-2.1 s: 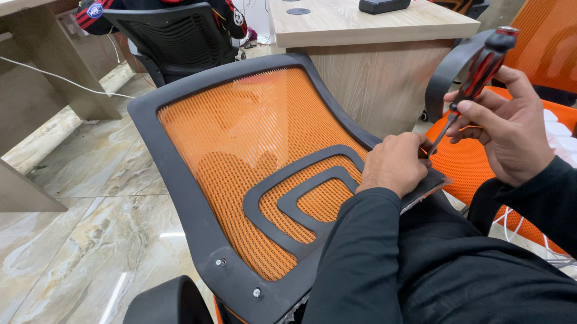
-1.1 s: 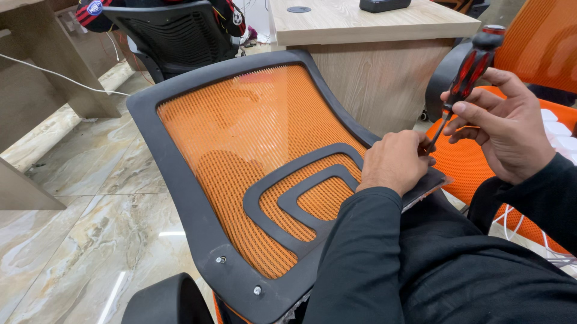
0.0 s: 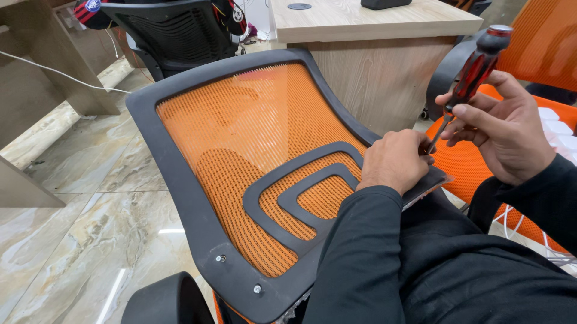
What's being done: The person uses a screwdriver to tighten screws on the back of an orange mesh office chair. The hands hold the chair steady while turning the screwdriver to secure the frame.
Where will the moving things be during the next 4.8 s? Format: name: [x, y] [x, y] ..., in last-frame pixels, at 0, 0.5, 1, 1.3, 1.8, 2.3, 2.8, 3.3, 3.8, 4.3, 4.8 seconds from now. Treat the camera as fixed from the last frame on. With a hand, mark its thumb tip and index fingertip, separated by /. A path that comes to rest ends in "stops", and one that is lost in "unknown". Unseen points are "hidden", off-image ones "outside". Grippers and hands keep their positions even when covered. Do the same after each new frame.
red and black screwdriver: [466, 86] [479, 86] [475, 86] [474, 88] [474, 88] [464, 86] stops
right hand: [462, 113]/[466, 81] [469, 97]/[486, 69] [470, 94]/[484, 71] [469, 95]/[482, 71] [468, 95]/[482, 70] [462, 104]/[477, 69] [459, 107]/[467, 73] [456, 105]/[463, 75] [457, 105]/[465, 83] [462, 102]/[464, 77] [467, 105]/[464, 85]

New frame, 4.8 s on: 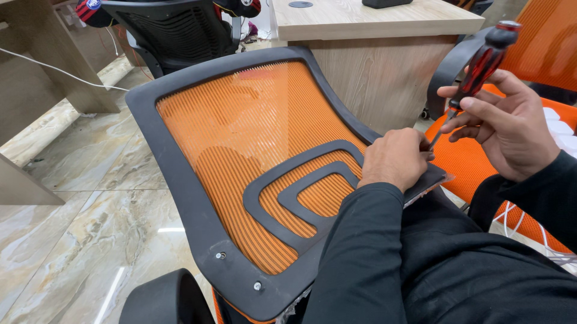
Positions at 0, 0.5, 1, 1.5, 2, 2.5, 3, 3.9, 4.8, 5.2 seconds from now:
red and black screwdriver: [470, 85] [470, 88] [481, 84] [478, 86] [466, 83] [473, 86] [503, 94] [489, 111] [497, 102] [503, 98]
right hand: [470, 103]/[467, 83] [463, 105]/[465, 81] [474, 95]/[482, 81] [471, 97]/[476, 75] [465, 105]/[464, 77] [461, 108]/[465, 80] [482, 81]/[451, 97] [465, 92]/[446, 110] [480, 81]/[456, 95] [494, 75]/[467, 93]

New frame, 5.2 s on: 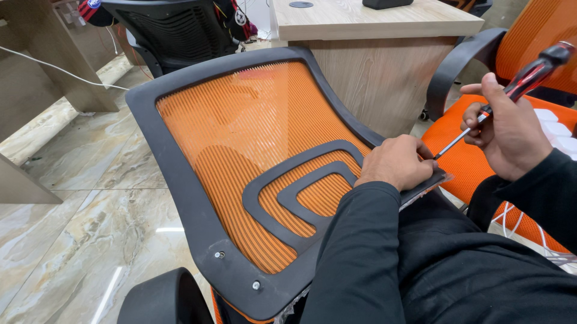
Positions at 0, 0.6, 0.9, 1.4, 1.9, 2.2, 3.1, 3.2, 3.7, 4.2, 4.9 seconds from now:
red and black screwdriver: [500, 100] [503, 99] [503, 100] [502, 104] [501, 104] [499, 105] [507, 104] [507, 104] [499, 99] [480, 104] [492, 98]
left hand: [430, 167]/[427, 159] [424, 163]/[428, 153] [427, 165]/[427, 154] [426, 164]/[427, 154] [426, 164]/[428, 154] [431, 165]/[430, 155] [444, 160]/[433, 151] [440, 159]/[433, 150] [435, 161]/[426, 152] [432, 161]/[425, 152] [424, 160]/[426, 150]
right hand: [491, 78]/[465, 94] [493, 76]/[468, 93] [491, 78]/[466, 94] [482, 85]/[463, 99] [478, 85]/[461, 100] [478, 85]/[461, 99] [487, 84]/[470, 95] [488, 83]/[470, 93] [481, 93]/[489, 66] [455, 105]/[452, 79] [472, 93]/[473, 75]

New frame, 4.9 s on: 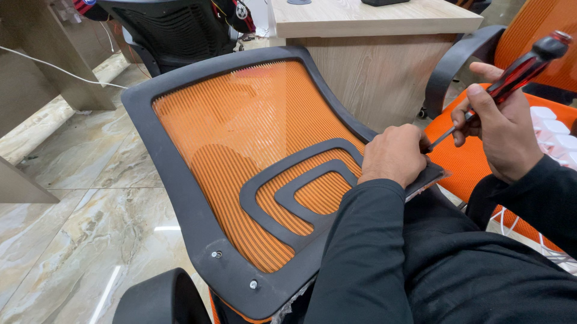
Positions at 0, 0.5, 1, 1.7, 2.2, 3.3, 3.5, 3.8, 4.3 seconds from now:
red and black screwdriver: [494, 95] [496, 94] [486, 87] [468, 81] [467, 82] [465, 82] [470, 82] stops
right hand: [474, 89]/[474, 70] [472, 87]/[477, 68] [481, 94]/[491, 50] [459, 104]/[466, 70] [456, 106]/[464, 66] [461, 104]/[463, 71] [456, 102]/[465, 69] [459, 102]/[467, 75] [457, 103]/[470, 72]

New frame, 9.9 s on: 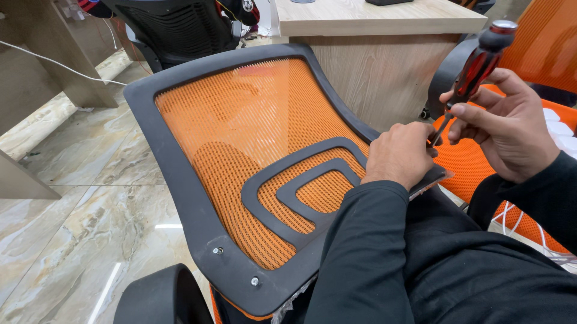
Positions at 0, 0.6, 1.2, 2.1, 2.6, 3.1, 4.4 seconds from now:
red and black screwdriver: [469, 85] [463, 100] [481, 85] [489, 83] [483, 88] [468, 97] [479, 91]
left hand: [432, 152]/[434, 142] [429, 157]/[432, 146] [424, 160]/[426, 152] [428, 159]/[420, 154] [423, 161]/[425, 154] [425, 161]/[422, 154] [422, 137]/[413, 135]
right hand: [459, 108]/[465, 77] [450, 120]/[459, 84] [472, 91]/[514, 52] [481, 87]/[537, 43] [477, 90]/[531, 44] [466, 98]/[514, 53] [480, 89]/[533, 50]

